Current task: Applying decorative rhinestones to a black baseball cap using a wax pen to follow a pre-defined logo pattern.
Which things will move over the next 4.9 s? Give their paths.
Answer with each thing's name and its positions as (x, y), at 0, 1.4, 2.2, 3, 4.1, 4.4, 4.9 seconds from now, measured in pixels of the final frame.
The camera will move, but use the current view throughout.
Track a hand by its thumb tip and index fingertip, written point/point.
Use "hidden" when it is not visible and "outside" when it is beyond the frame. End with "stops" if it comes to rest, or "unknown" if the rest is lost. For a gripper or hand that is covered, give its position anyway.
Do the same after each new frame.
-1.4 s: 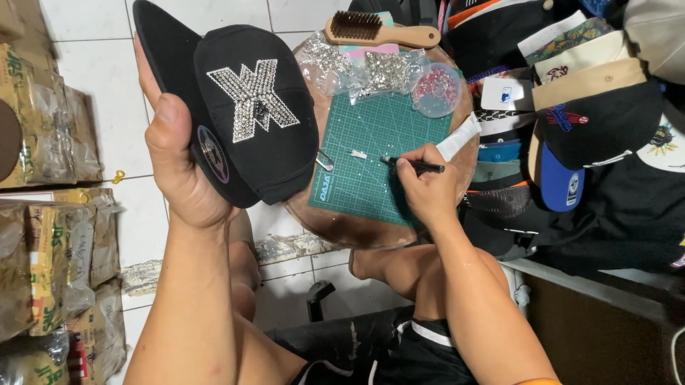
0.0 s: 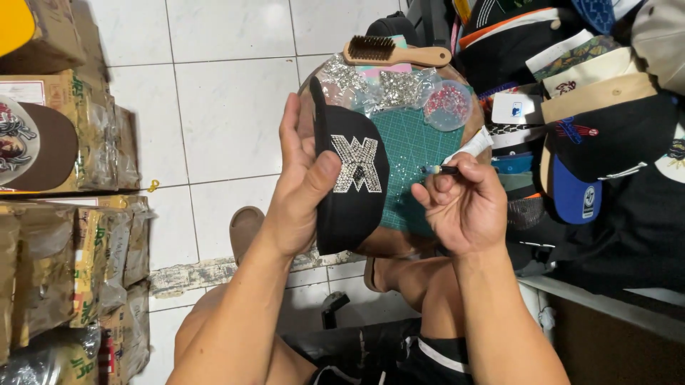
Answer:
black baseball cap with rhinestone logo: (349, 176) (334, 167) (331, 165) (301, 158) (282, 148) (280, 145) (288, 149)
black wax pen with blue tip: (449, 170) (454, 152) (461, 142) (452, 145) (459, 133) (460, 129) (465, 127)
left hand: (329, 153)/(292, 94) (304, 147)/(274, 92) (297, 148)/(269, 92) (243, 144)/(234, 90) (204, 144)/(216, 85) (198, 139)/(230, 84) (221, 142)/(222, 74)
right hand: (465, 164)/(452, 167) (459, 139)/(437, 144) (427, 146)/(444, 140) (416, 144)/(433, 143) (421, 151)/(427, 140) (427, 139)/(429, 136) (429, 138)/(434, 133)

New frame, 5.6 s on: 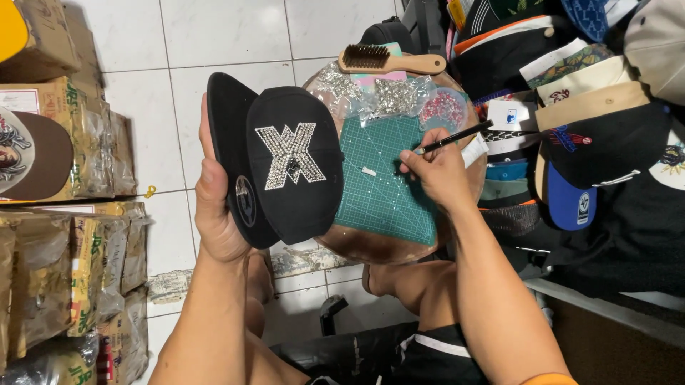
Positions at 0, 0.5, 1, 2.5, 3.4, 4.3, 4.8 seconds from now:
black wax pen with blue tip: (452, 139) (454, 143) (470, 133) (470, 143) (410, 168) (431, 181) (440, 200)
left hand: (212, 161)/(210, 93) (217, 170)/(210, 97) (217, 173)/(209, 97) (213, 175)/(206, 100) (227, 184)/(210, 100) (221, 181)/(208, 99) (231, 178)/(213, 97)
right hand: (402, 154)/(422, 144) (420, 124)/(410, 141) (467, 116)/(415, 132) (443, 145)/(437, 136) (400, 162)/(397, 156) (424, 185)/(411, 170) (433, 204)/(415, 193)

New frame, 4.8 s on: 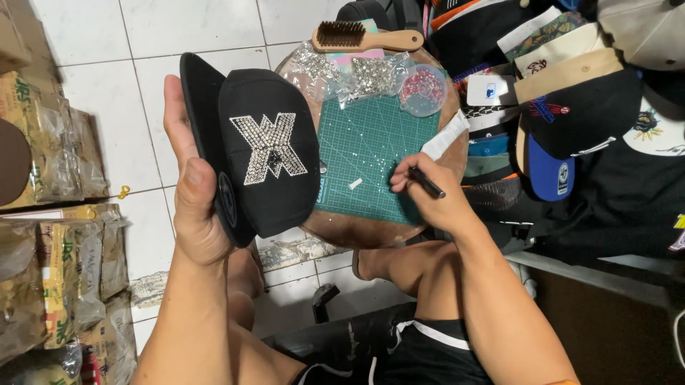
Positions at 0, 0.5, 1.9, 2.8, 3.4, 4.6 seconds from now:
black baseball cap with rhinestone logo: (254, 151) (245, 152) (233, 152) stops
black wax pen with blue tip: (424, 181) (388, 203) (408, 171) (420, 132) stops
small white plastic piece: (355, 183) (367, 199) hidden hidden hidden hidden
left hand: (198, 165)/(174, 81) (189, 166)/(163, 82) (173, 168)/(151, 81) (182, 165)/(155, 82) stops
right hand: (417, 185)/(399, 175) (379, 200)/(370, 198) (414, 169)/(390, 158) (407, 120)/(398, 116) (401, 127)/(403, 122) (410, 132)/(407, 135)

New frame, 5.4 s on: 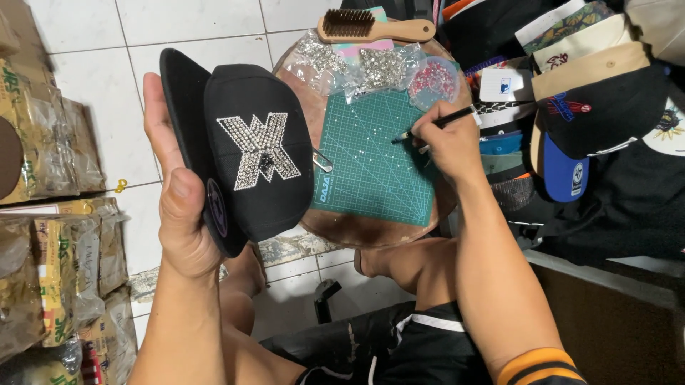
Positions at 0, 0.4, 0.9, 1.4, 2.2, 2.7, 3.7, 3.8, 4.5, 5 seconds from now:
black baseball cap with rhinestone logo: (242, 152) (277, 171) (312, 198) (314, 198) (315, 195) (318, 193) (322, 189) (320, 186) (289, 159) (255, 140)
black wax pen with blue tip: (436, 124) (446, 128) (430, 158) (410, 184) (399, 198) (406, 199) (471, 179) (489, 172) (505, 119) (443, 118)
left hand: (186, 177)/(153, 77) (238, 176)/(192, 93) (281, 170)/(245, 108) (289, 170)/(251, 110) (300, 179)/(253, 108) (301, 178)/(255, 108) (275, 182)/(251, 104) (272, 187)/(251, 96) (239, 159)/(215, 78) (188, 132)/(177, 61)
right hand: (419, 128)/(418, 130) (445, 124)/(441, 131) (409, 160)/(417, 165) (372, 182)/(380, 186) (362, 192)/(365, 193) (367, 195)/(372, 196) (440, 173)/(442, 172) (466, 163)/(467, 160) (475, 112)/(475, 106) (418, 121)/(415, 113)

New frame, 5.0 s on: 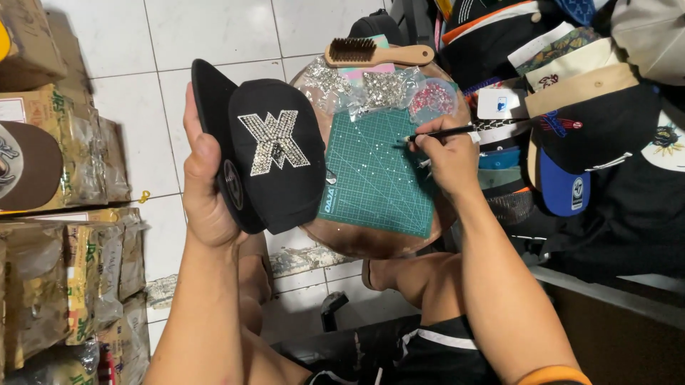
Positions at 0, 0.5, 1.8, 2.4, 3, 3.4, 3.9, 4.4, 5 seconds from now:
black baseball cap with rhinestone logo: (263, 152) (261, 154) (277, 160) (321, 196) (319, 196) (320, 195) (322, 195) (325, 195) (329, 183)
black wax pen with blue tip: (441, 134) (416, 145) (439, 133) (419, 175) (402, 194) (398, 200) (405, 198) (403, 202) (409, 211)
left hand: (205, 144)/(199, 84) (208, 146)/(194, 85) (228, 150)/(212, 88) (308, 175)/(284, 112) (314, 175)/(285, 113) (317, 175)/(283, 113) (313, 173)/(286, 111) (310, 171)/(287, 112) (310, 195)/(288, 106)
right hand: (417, 137)/(415, 130) (401, 148)/(402, 149) (423, 133)/(433, 136) (398, 182)/(400, 178) (372, 193)/(377, 196) (365, 195)/(373, 198) (373, 195)/(379, 200) (369, 194)/(377, 200) (368, 203)/(376, 200)

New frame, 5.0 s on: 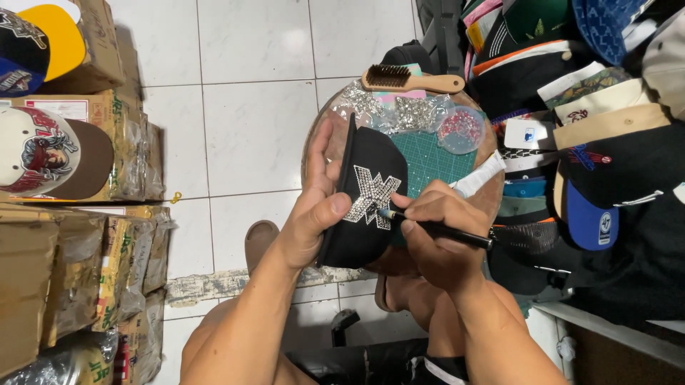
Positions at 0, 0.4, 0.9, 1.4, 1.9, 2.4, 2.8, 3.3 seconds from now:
black baseball cap with rhinestone logo: (363, 196) (361, 196) (295, 168) (298, 168) (303, 170) (306, 171) stops
black wax pen with blue tip: (437, 228) (450, 219) (449, 170) (433, 176) (425, 177) (445, 165) (457, 165) (440, 174)
left hand: (347, 204)/(329, 123) (344, 199)/(326, 123) (251, 155)/(238, 101) (255, 151)/(241, 99) (262, 152)/(246, 100) (268, 154)/(251, 99) (277, 157)/(255, 99) (279, 159)/(256, 99)
right hand: (398, 217)/(405, 215) (410, 211)/(422, 209) (430, 170)/(426, 161) (424, 177)/(415, 171) (397, 195)/(412, 171) (419, 166)/(430, 163) (434, 158)/(429, 150) (434, 175)/(427, 176)

